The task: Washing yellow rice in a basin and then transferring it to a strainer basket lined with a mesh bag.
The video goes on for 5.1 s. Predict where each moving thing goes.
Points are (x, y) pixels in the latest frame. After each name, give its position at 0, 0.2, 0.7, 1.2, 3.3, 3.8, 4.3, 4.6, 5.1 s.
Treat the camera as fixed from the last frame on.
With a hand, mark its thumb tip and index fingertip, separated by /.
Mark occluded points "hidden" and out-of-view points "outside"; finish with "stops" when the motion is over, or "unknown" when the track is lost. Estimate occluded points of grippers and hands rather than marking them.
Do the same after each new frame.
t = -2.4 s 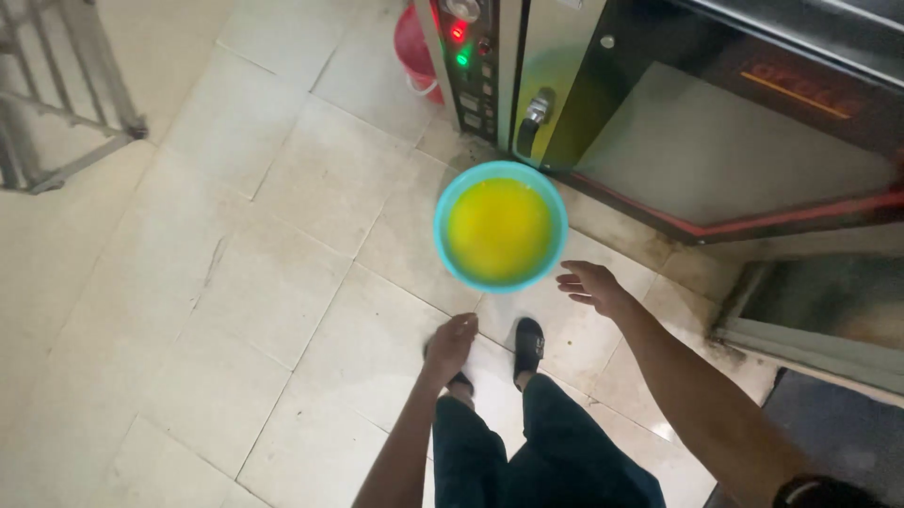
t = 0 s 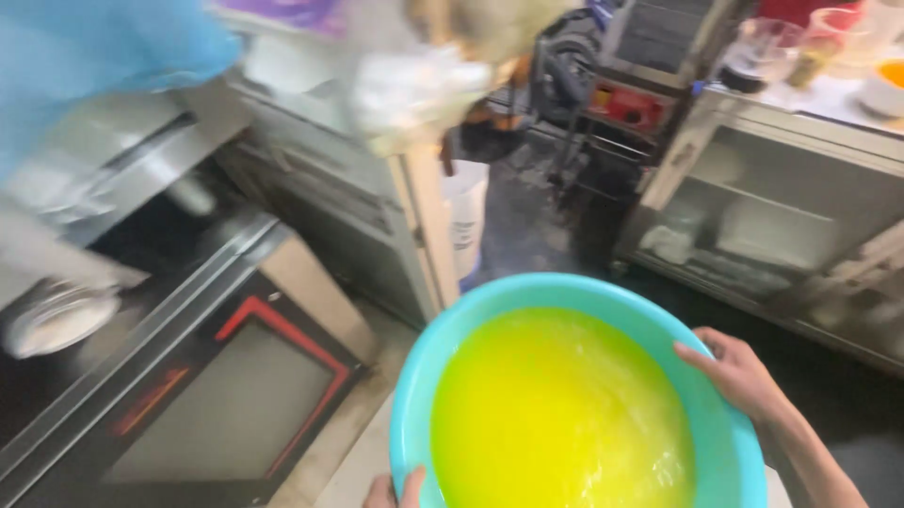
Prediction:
turquoise plastic basin of yellow rice: (576, 430) (673, 399) outside outside outside outside outside outside outside
right hand: (679, 347)/(677, 351) (844, 346)/(826, 350) outside outside unknown

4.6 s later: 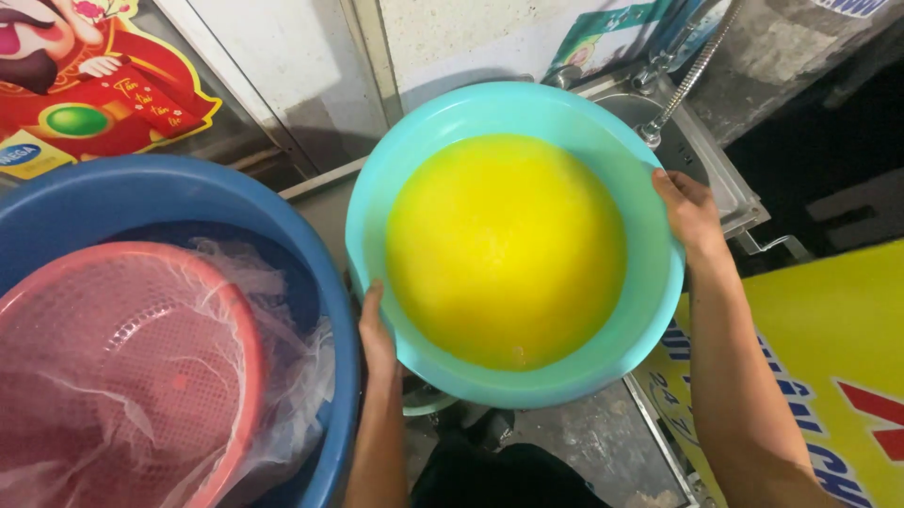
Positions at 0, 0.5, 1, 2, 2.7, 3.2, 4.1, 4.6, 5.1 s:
turquoise plastic basin of yellow rice: (514, 246) (512, 231) (507, 225) (505, 221) (515, 228) (502, 220) stops
left hand: (378, 286)/(393, 271) (382, 272)/(395, 258) (372, 266)/(391, 257) (367, 264)/(365, 254) (375, 268)/(362, 264) (363, 255)/(358, 258) (365, 259)/(364, 262) (366, 255)/(366, 257) (366, 253)/(370, 253)
right hand: (660, 173)/(648, 185) (570, 191)/(578, 165) (520, 168)/(543, 170) (501, 296)/(470, 248) (497, 223)/(497, 221) (546, 242)/(547, 217) (481, 258)/(482, 258) (524, 221)/(521, 209) (525, 302)/(515, 277)

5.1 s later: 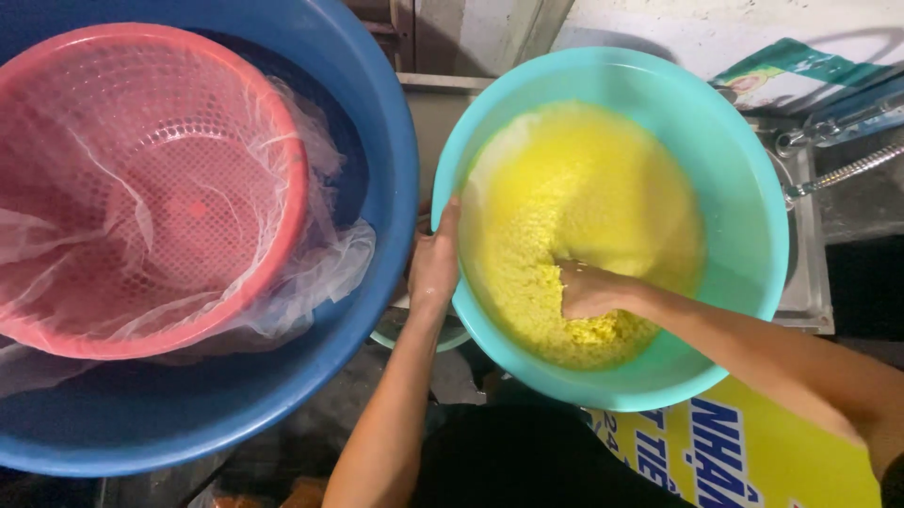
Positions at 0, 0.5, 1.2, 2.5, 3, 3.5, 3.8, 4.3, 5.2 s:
right hand: (572, 309)/(571, 279) (546, 225)/(546, 222) (611, 300)/(602, 289) (615, 271)/(620, 264) (545, 289)/(544, 269) (593, 217)/(601, 215) (620, 261)/(632, 234) (560, 303)/(557, 291) (621, 259)/(619, 242)

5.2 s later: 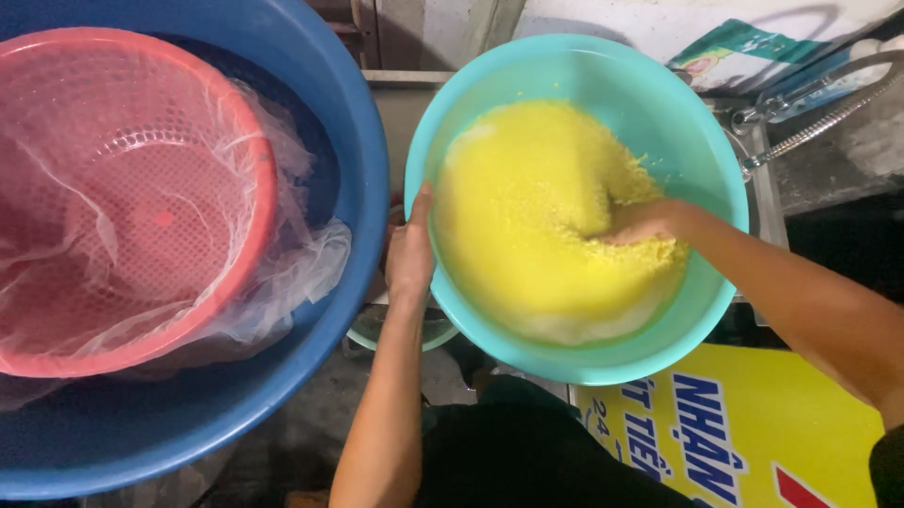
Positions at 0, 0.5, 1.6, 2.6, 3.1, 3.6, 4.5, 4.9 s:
turquoise plastic basin of yellow rice: (576, 209) (586, 214) (584, 221) (588, 219) (584, 215) (587, 218) (588, 223) (573, 218)
flexible metal faucet hose: (819, 127) (819, 127) (819, 127) (819, 127) (819, 127) (819, 127) (819, 127) (896, 96)
left hand: (426, 189)/(417, 195) (434, 189)/(427, 196) (433, 194)/(426, 197) (438, 194)/(429, 197) (432, 192)/(431, 193) (440, 194)/(428, 192) (450, 198)/(429, 195) (456, 192)/(453, 197)
right hand: (591, 245)/(590, 229) (528, 298)/(531, 273) (567, 282)/(550, 269) (591, 264)/(589, 243) (604, 190)/(609, 170) (667, 166)/(663, 166) (826, 167)/(818, 161) (792, 158)/(783, 142)

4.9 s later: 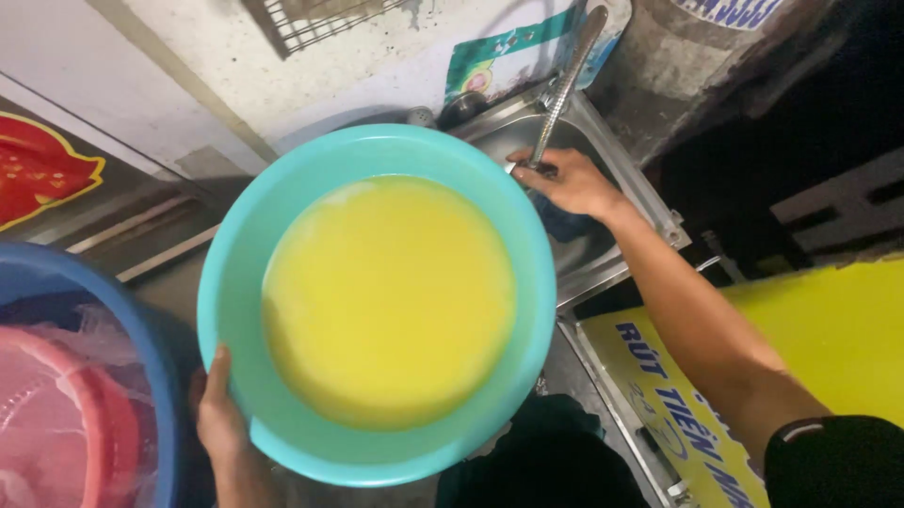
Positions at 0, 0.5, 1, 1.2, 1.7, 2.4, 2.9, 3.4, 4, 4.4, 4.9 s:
turquoise plastic basin of yellow rice: (377, 303) (387, 299) (379, 303) (371, 306) (367, 297) (351, 304) (389, 319) (549, 347) (632, 344) (639, 339) (633, 329)
flexible metal faucet hose: (565, 87) (611, 75) (580, 91) (526, 84) (485, 54) (526, 69) stops
left hand: (223, 350)/(237, 348) (247, 350)/(260, 360) (222, 347)/(236, 347) (207, 355)/(222, 346) (201, 341)/(217, 341) (186, 346)/(200, 333) (236, 347)/(235, 351) (378, 341)/(374, 347) (442, 310)/(462, 327) (440, 303)/(446, 299) (432, 289)/(442, 278)
right hand: (517, 174)/(512, 159) (603, 164)/(605, 159) (549, 179)/(548, 168) (468, 156)/(466, 144) (394, 95)/(394, 88) (496, 205)/(482, 201) (529, 245)/(518, 229) (736, 282)/(721, 263) (827, 300)/(824, 286) (827, 290)/(806, 273) (822, 286)/(803, 255)

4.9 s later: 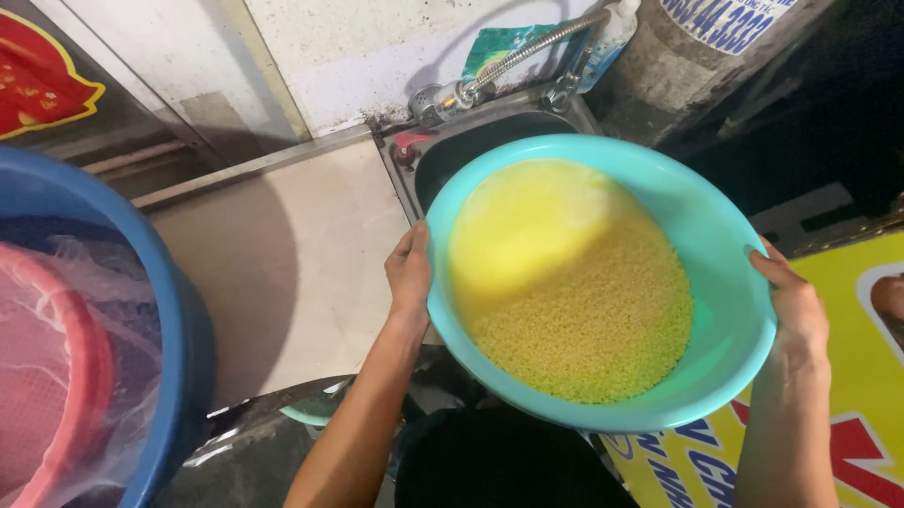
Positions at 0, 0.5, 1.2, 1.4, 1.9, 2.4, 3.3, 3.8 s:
turquoise plastic basin of yellow rice: (599, 282) (597, 277) (593, 274) (593, 273) (594, 271) (594, 270) (600, 271) (623, 276)
right hand: (760, 257)/(748, 233) (758, 243)/(744, 223) (753, 238)/(744, 221) (752, 237)/(742, 222) (753, 234)/(740, 219) (755, 232)/(742, 220) (763, 233)/(754, 217) (790, 231)/(776, 215)

